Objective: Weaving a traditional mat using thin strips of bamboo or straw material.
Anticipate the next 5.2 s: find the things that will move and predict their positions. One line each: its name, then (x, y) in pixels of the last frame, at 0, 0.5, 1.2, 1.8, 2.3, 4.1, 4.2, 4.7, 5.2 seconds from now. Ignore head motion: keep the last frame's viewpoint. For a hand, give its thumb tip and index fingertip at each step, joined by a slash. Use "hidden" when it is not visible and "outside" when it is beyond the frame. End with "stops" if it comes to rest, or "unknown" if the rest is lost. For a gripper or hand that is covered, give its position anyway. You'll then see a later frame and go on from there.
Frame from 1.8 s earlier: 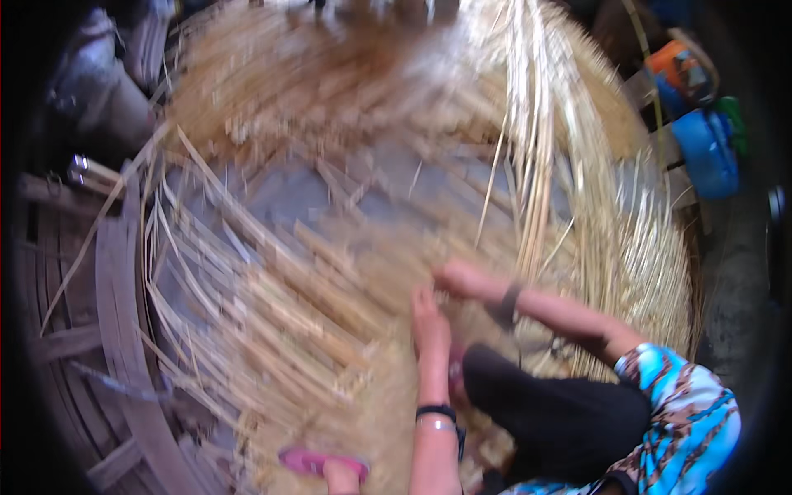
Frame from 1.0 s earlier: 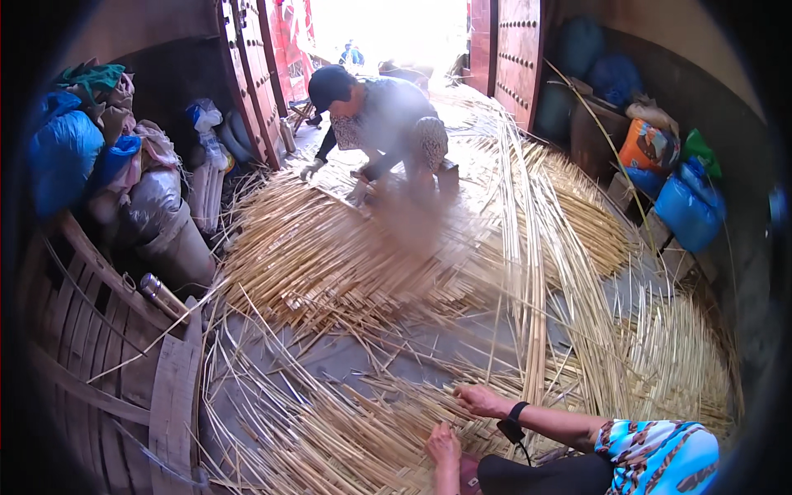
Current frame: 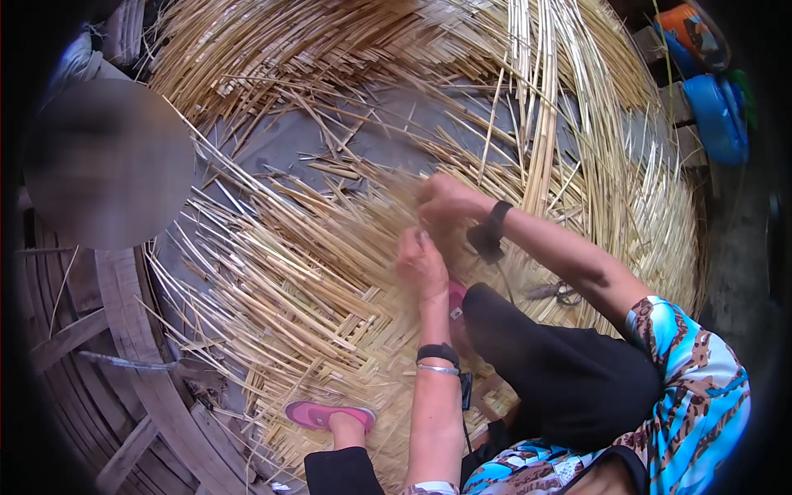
small wooden stool: (488, 408) (488, 408) (488, 408) (488, 408) (488, 408) (488, 408) (488, 408) (473, 425) (461, 427)
left hand: (424, 232)/(421, 234) (426, 239)/(418, 228) (364, 269)/(354, 264) (364, 266)/(368, 274) (368, 276)/(360, 273) outside outside (449, 378)/(446, 364) (463, 410)/(456, 400)
right hand: (423, 212)/(435, 210) (433, 210)/(421, 184) (404, 267)/(404, 264) (397, 266)/(397, 260) (406, 265)/(400, 260) (566, 262)/(567, 245) (577, 252)/(582, 240) (601, 247)/(612, 242) (589, 276)/(601, 270)

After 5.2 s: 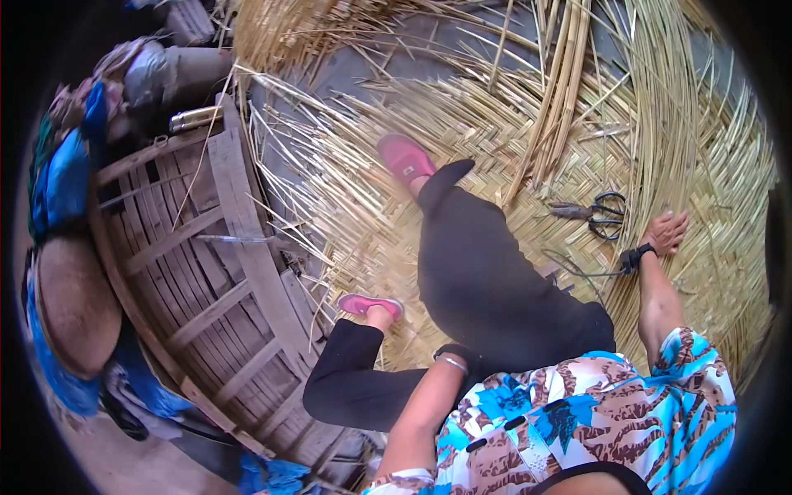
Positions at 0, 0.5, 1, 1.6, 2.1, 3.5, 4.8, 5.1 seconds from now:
black-handled metal scissors: (592, 214) (592, 214) (592, 214) (592, 214) (592, 214) hidden (251, 321) (269, 332)
split pale straw strip: hidden hidden hidden hidden hidden (314, 318) (213, 377) (217, 403)
small wooden stool: (459, 312) (440, 301) (420, 288) stops
left hand: (478, 312)/(478, 302) (381, 318)/(379, 308) (249, 340)/(239, 325) (320, 349)/(321, 348) (334, 338)/(335, 335) (325, 290)/(328, 290) (253, 348)/(253, 343) (259, 362)/(257, 360)
right hand: (650, 218)/(665, 216) (664, 214)/(681, 213) (671, 203)/(683, 199) (679, 95)/(675, 90) (515, 35)/(518, 37) (639, 182)/(657, 187) (271, 322)/(235, 303) (287, 336)/(258, 316)

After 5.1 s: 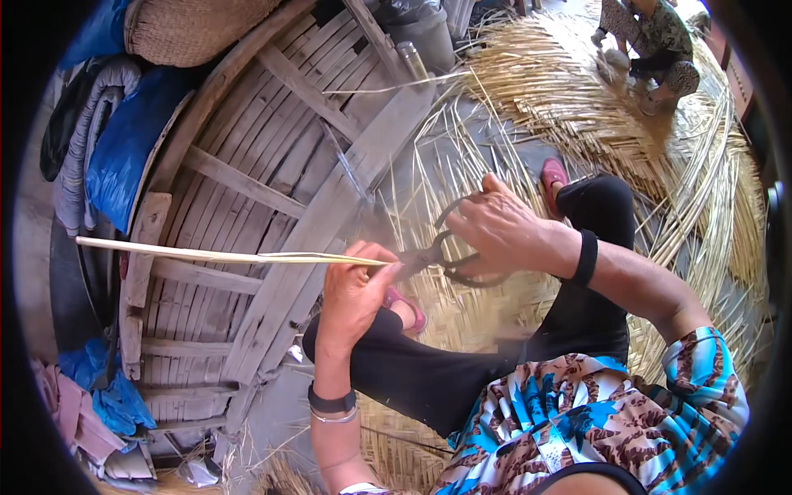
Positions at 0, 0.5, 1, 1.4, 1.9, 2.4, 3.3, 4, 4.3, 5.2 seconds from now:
black-handled metal scissors: (439, 252) (499, 260) (535, 270) (556, 276) stops
split pale straw strip: (238, 256) (237, 247) (355, 277) (417, 290) (408, 297) stops
left hand: (394, 267)/(388, 265) (292, 299)/(286, 304) (323, 325)/(318, 326) (415, 290)/(413, 284) (420, 292)/(418, 294) (422, 283)/(421, 280) (426, 287)/(422, 282) (413, 283)/(414, 282) (426, 275)/(422, 273) (435, 295)/(434, 292)
right hand: (464, 270)/(466, 227) (506, 274)/(513, 251) (505, 279)/(506, 274) (477, 282)/(480, 278) (472, 279)/(476, 277) (468, 281)/(474, 282) (461, 277)/(465, 276) (470, 281)/(474, 282) (472, 284)/(476, 287) (469, 287)/(472, 286)

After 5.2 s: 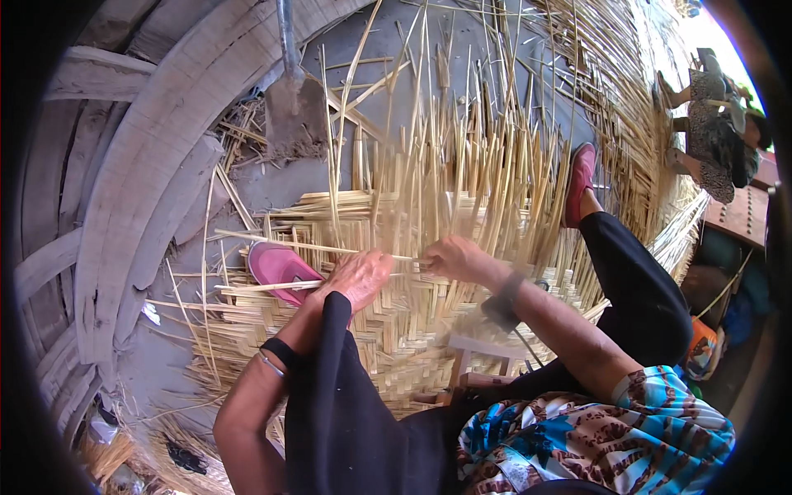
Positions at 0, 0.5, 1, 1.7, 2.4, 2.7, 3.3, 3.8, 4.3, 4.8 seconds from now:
split pale straw strip: (324, 254) (326, 255) (348, 254) (363, 273) (307, 277) (330, 297) (355, 281) (377, 151) (434, 192) (434, 183)
left hand: (381, 275)/(380, 269) (381, 272)/(380, 269) (379, 285)/(377, 269) (355, 280)/(361, 254) unknown
right hand: (429, 267)/(431, 263) (431, 269)/(437, 266) (435, 253)/(429, 262) (418, 270)/(419, 266) (429, 261)/(425, 261) (434, 259)/(434, 258) (445, 267)/(448, 261) (450, 249)/(457, 249) (447, 246)/(450, 249) (446, 246)/(447, 245)

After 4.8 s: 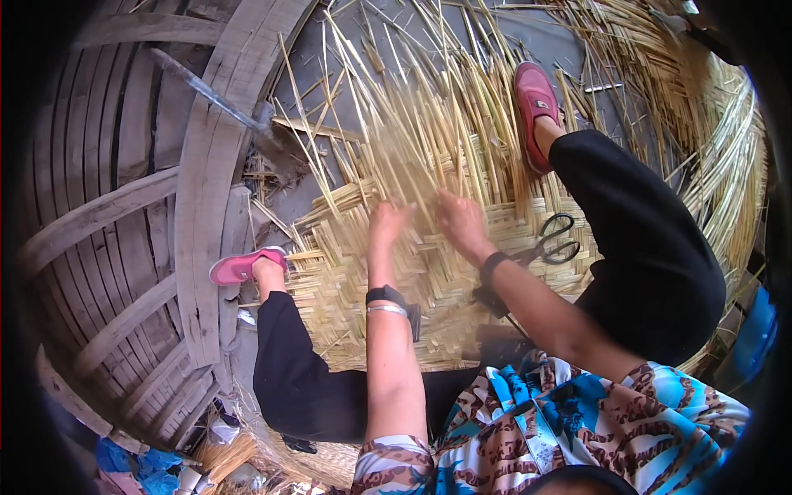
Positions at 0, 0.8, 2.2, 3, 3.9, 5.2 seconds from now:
split pale straw strip: (408, 155) (403, 151) (339, 210) (329, 236) (333, 240) (319, 237)
left hand: (409, 206)/(399, 209) (416, 199)/(412, 202) (346, 235)/(340, 226) (363, 224)/(364, 231) (351, 229)/(355, 229) (365, 243)/(363, 233)

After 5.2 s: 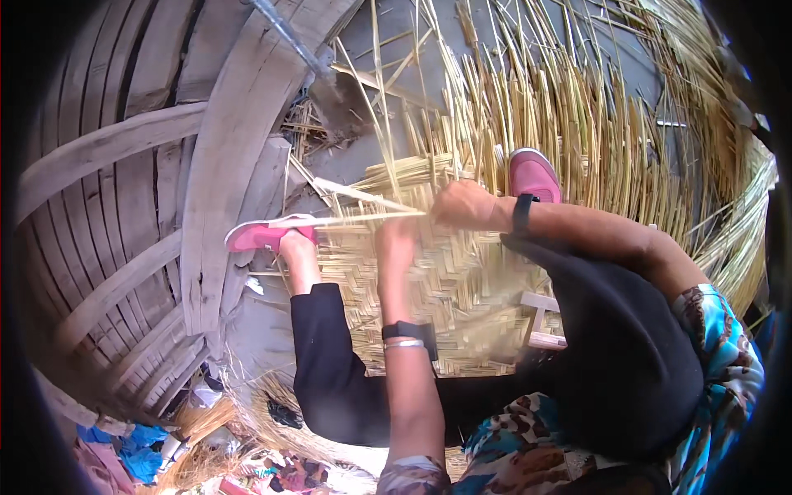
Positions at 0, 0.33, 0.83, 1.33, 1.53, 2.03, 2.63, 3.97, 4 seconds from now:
split pale straw strip: (361, 213) (354, 244) (373, 170) (413, 138) (415, 138) (345, 203) (360, 229) stops
left hand: (415, 228)/(412, 216) (409, 210)/(409, 205) (434, 209)/(421, 214) (434, 204)/(425, 198) (434, 218)/(429, 211) (367, 231)/(367, 219) (368, 222)/(366, 230) (370, 226)/(368, 222) (371, 226)/(370, 221)
right hand: (445, 219)/(451, 218) (446, 232)/(449, 230) (453, 218)/(454, 221) (454, 199)/(461, 211) (453, 204)/(456, 209) (439, 216)/(445, 214) stops

